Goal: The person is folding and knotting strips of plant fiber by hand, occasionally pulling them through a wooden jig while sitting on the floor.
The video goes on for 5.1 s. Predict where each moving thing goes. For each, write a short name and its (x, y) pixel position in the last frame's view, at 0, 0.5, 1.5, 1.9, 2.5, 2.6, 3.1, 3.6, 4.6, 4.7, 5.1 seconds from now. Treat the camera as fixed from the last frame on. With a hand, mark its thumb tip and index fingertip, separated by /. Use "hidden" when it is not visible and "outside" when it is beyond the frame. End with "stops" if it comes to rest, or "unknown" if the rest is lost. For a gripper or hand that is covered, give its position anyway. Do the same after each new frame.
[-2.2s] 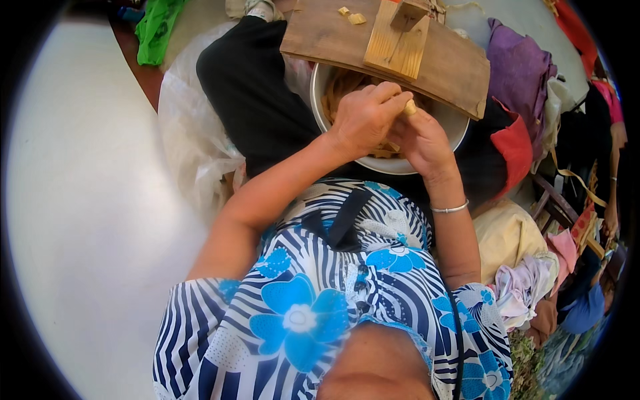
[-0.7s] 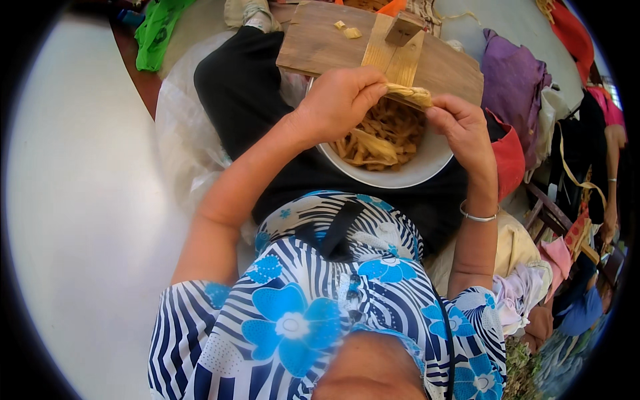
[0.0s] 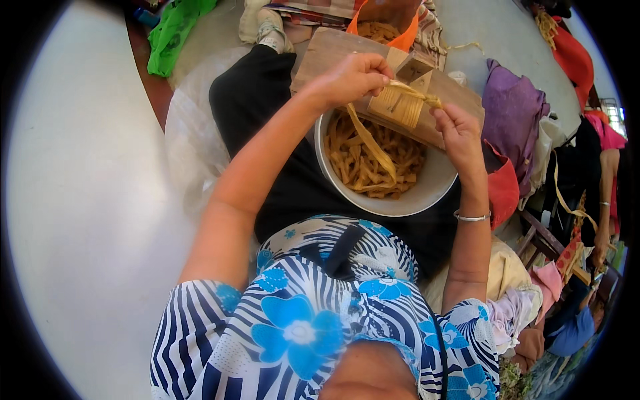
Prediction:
pale yellow fiber strip: (398, 87) (386, 99) (416, 171) (432, 148) (415, 153) (412, 158) (416, 136) (397, 149) (399, 93) (378, 85) (405, 145)
left hand: (387, 82)/(390, 85) (385, 102)/(385, 97) (405, 169)/(401, 174) (422, 155)/(430, 159) (397, 158)/(404, 147) (400, 161)/(407, 147) (407, 141)/(404, 138) (370, 148)/(369, 146) (385, 83)/(382, 81) (375, 80)/(371, 78) (391, 135)/(387, 146)
right hand: (437, 112)/(438, 121) (424, 136)/(420, 136) (423, 147)/(431, 157) (433, 149)/(424, 134) (411, 150)/(403, 152) (407, 153)/(396, 154) (415, 148)/(414, 142) (428, 151)/(426, 144) (422, 100)/(419, 97) (423, 104)/(421, 100) (415, 124)/(419, 126)

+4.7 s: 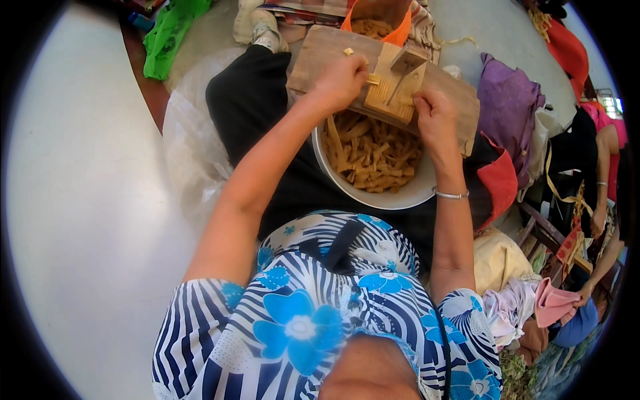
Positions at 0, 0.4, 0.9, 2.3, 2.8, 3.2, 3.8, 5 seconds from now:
pale yellow fiber strip: (372, 80) (402, 138) (451, 130) (395, 147) (386, 136) (386, 122) (394, 89) (420, 118)
left hand: (369, 75)/(365, 74) (387, 129)/(383, 140) (446, 152)/(455, 130) (374, 143)/(372, 153) (389, 118)/(385, 122) (385, 106)/(384, 109) (373, 84)/(374, 81) (396, 121)/(401, 132)
right hand: (418, 97)/(416, 93) (411, 117)/(414, 118) (451, 121)/(444, 97) (416, 137)/(418, 125) (403, 142)/(392, 132) (399, 129)/(389, 116) (419, 94)/(414, 92) (418, 117)/(403, 102)

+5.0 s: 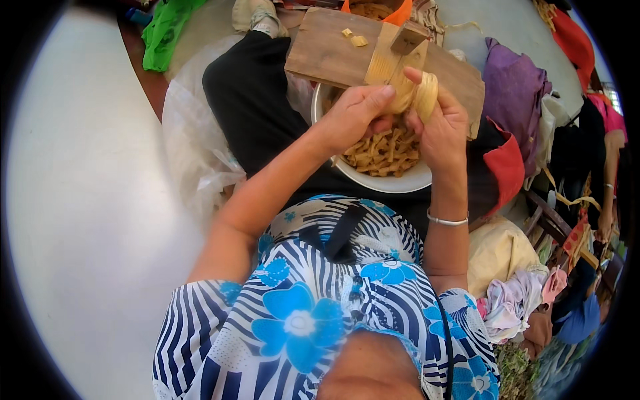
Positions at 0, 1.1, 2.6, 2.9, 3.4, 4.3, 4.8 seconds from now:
pale yellow fiber strip: (422, 96) (408, 123) (380, 116) (360, 101) (377, 130) (385, 120) (389, 120)
left hand: (397, 100)/(403, 111) (396, 129)/(407, 110) (362, 123)/(368, 140) (355, 108)/(369, 115) (364, 134)/(364, 130) (378, 124)/(377, 115) (373, 121)/(377, 112)
right hand: (419, 95)/(403, 80) (407, 118)/(389, 114) (416, 121)/(418, 106) (352, 181)/(335, 167) (382, 137)/(381, 128) (391, 125)/(382, 113) (401, 122)/(387, 108)

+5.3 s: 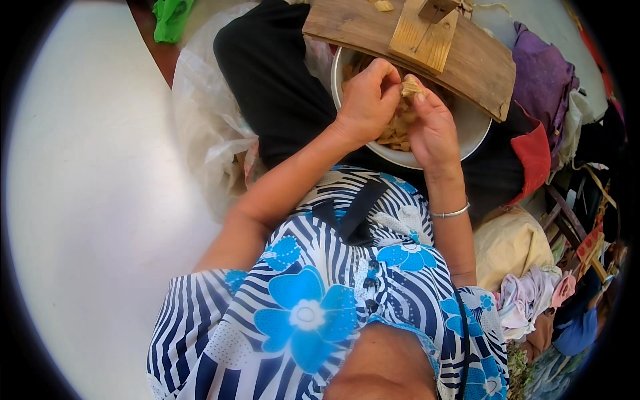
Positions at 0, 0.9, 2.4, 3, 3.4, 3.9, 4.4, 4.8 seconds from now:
pale yellow fiber strip: (411, 90) (421, 101) (432, 85) (417, 35) (396, 40) (408, 107) hidden hidden
left hand: (398, 87)/(394, 85) (412, 104)/(413, 107) (415, 80)/(416, 72) (397, 24)/(396, 26) (386, 37)/(385, 38) (389, 94)/(387, 91) (387, 81)/(389, 66) (419, 161)/(417, 157)
right hand: (417, 94)/(406, 77) (415, 108)/(417, 91) (451, 92)/(448, 84) (444, 48)/(442, 43) (457, 68)/(446, 65) (448, 118)/(447, 111) (430, 131)/(433, 132) (437, 142)/(440, 117)

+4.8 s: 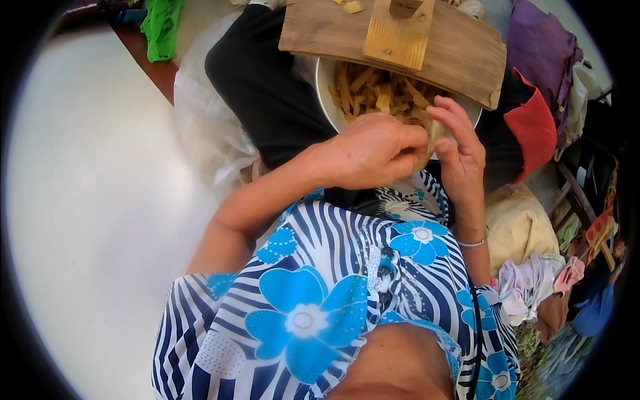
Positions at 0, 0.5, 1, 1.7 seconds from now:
long pale yellow fiber strip: (424, 150) (320, 122) (399, 114) (377, 120)
left hand: (412, 158)/(411, 154) (172, 74)/(197, 80) (246, 58)/(246, 64) (321, 157)/(324, 159)
right hand: (429, 140)/(432, 113) (486, 185)/(489, 171) (587, 204)/(585, 195) (439, 123)/(433, 110)

